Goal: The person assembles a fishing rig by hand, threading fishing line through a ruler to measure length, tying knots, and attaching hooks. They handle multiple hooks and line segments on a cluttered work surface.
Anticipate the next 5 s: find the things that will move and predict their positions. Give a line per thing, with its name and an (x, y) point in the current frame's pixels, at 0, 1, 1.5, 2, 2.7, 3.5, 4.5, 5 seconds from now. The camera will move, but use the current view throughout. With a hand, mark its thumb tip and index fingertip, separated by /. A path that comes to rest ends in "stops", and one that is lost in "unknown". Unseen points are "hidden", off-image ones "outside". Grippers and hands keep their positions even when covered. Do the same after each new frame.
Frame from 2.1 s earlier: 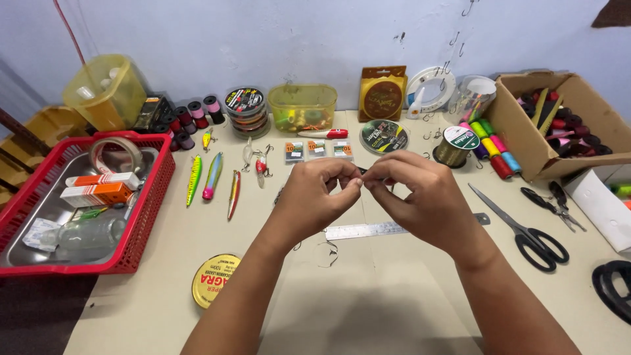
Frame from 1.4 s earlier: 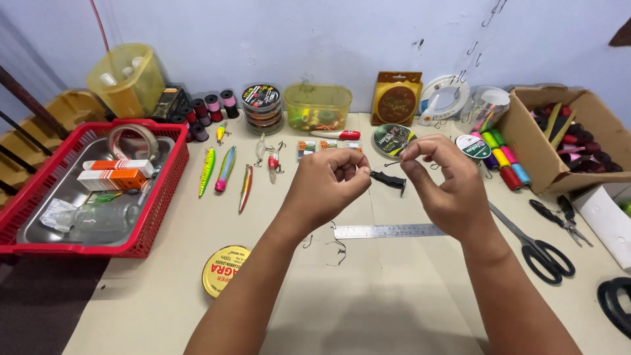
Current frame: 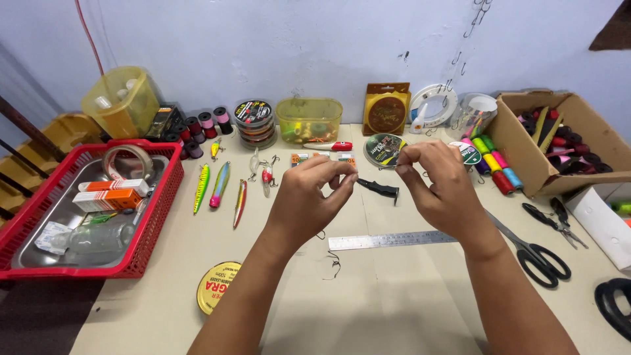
clear fishing line rig with hooks: (328, 239) (337, 245) (344, 239) (346, 234) (348, 237) (356, 246) (366, 245) (371, 252)
left hand: (350, 178)/(357, 173) (355, 183)/(361, 182) (359, 184)/(373, 170) (354, 183)/(366, 150) (367, 189)/(375, 185) (367, 199)/(362, 215) (372, 209)/(377, 214) (375, 218)/(371, 228)
right hand: (401, 167)/(398, 167) (383, 172)/(374, 183) (388, 168)/(383, 170) (392, 167)/(389, 168) (389, 166)/(383, 167) (388, 171)/(384, 171) (401, 168)/(397, 165) (397, 171)/(393, 170)

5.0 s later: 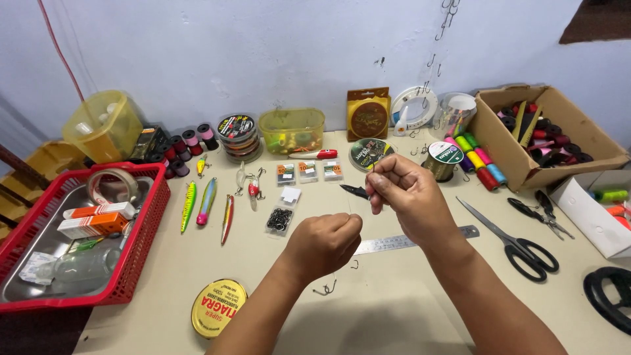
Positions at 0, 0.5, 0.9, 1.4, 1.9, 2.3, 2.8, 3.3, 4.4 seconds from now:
clear fishing line rig with hooks: (353, 258) (326, 246) (348, 239) (346, 256) (341, 255) (332, 252) (339, 242) (338, 243) (335, 247)
left hand: (355, 224)/(352, 235) (335, 198)/(333, 210) (336, 196)/(341, 183) (354, 204)/(354, 203) (356, 203)/(357, 201) (348, 196)/(353, 190) (342, 201)/(349, 200) (342, 201)/(349, 198) (342, 201)/(343, 198)
right hand: (373, 176)/(368, 175) (370, 175)/(365, 176) (363, 183)/(358, 181) (362, 183)/(358, 181) (363, 181)/(358, 180) (367, 173)/(362, 172) (365, 174)/(361, 173) (366, 171)/(362, 171) (359, 180)/(357, 180)

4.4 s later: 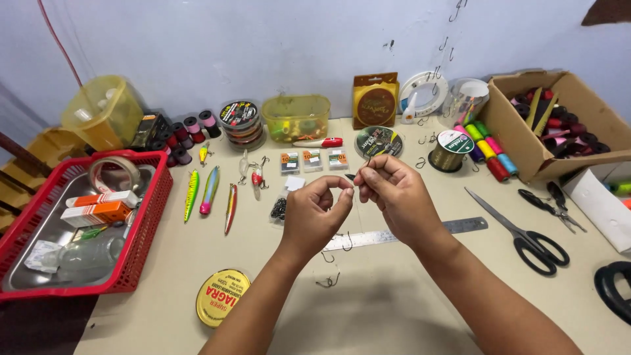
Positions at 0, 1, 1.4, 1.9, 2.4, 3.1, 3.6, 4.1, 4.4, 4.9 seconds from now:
clear fishing line rig with hooks: (340, 240) (325, 239) (318, 227) (316, 238) (393, 234) (405, 251) (405, 268) (399, 259) (401, 267) (398, 254)
left hand: (347, 193)/(349, 190) (328, 186)/(332, 181) (321, 176)/(322, 173) (294, 178)/(297, 173) (306, 233)/(307, 236) (306, 251)/(309, 254) (311, 262)/(313, 267) (306, 255)/(310, 254) (315, 262)/(320, 264) (311, 250)/(317, 252)
right hand: (365, 171)/(363, 170) (352, 185)/(344, 181) (288, 280)/(322, 303) (399, 241)/(390, 260) (595, 188)/(585, 206) (547, 199)/(538, 217) (544, 210)/(540, 228) (538, 210)/(523, 224) (536, 211)/(528, 231) (512, 218)/(504, 230)

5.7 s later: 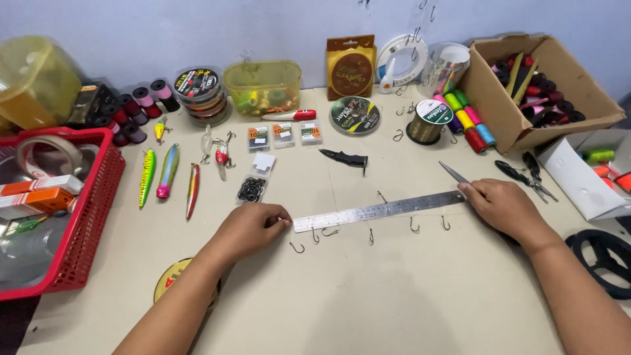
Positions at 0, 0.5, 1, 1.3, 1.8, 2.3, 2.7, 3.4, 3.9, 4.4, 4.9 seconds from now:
clear fishing line rig with hooks: (375, 219) (376, 220) (369, 210) (371, 213) (372, 209) (371, 210) (372, 205) (370, 213) (360, 245) (352, 257) (341, 260)
left hand: (284, 223)/(289, 227) (279, 215)/(285, 220) (278, 210)/(281, 210) (277, 213)/(278, 217) (274, 210)/(274, 210) (271, 209)/(272, 209) (269, 202)/(262, 218) (268, 219)/(247, 232) (270, 217)/(273, 224) (282, 226)/(286, 221) (277, 227)/(285, 225)
right hand: (460, 185)/(477, 208) (476, 183)/(472, 200) (472, 196)/(468, 195) (473, 198)/(476, 196) (484, 197)/(496, 210) (484, 200)/(503, 214) (510, 190)/(510, 206) (523, 173)/(526, 196) (488, 177)/(491, 164) (294, 214)/(282, 206) (302, 221)/(296, 220)

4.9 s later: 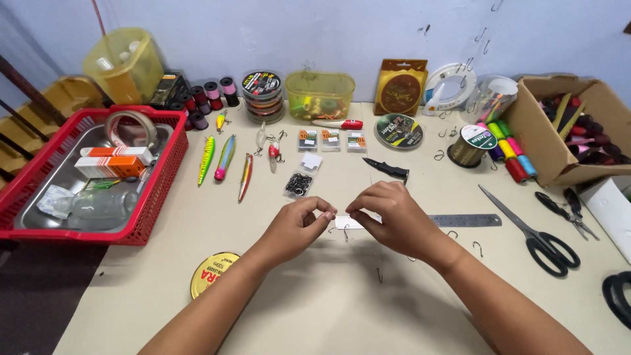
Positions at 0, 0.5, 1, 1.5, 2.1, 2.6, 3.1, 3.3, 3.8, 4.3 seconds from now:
clear fishing line rig with hooks: (385, 256) (373, 256) (363, 252) (356, 244) (354, 246) (353, 247) (354, 247) (353, 247) (352, 247) (353, 253)

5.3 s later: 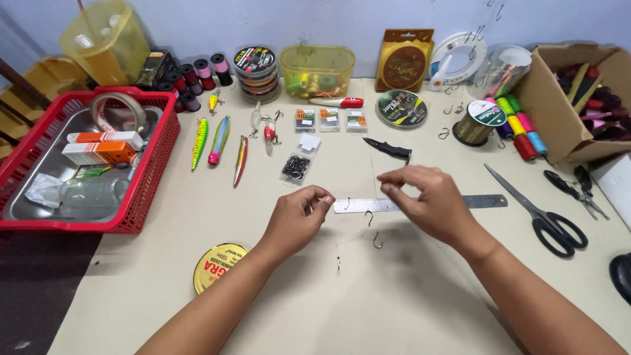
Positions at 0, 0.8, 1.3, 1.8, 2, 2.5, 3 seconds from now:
clear fishing line rig with hooks: (367, 223) (386, 217) (415, 261) (438, 246) (431, 242) (427, 237) (429, 230)
left hand: (326, 200)/(332, 199) (307, 200)/(311, 198) (349, 249)/(352, 253) (344, 238)/(348, 244) (345, 237)/(348, 243) (341, 233)/(344, 237) (333, 219)/(331, 218)
right hand: (384, 187)/(378, 180) (443, 222)/(438, 219) (489, 249)/(480, 245) (540, 201)/(524, 192) (525, 220)/(519, 220) (506, 210)/(503, 204) (544, 224)/(541, 222)

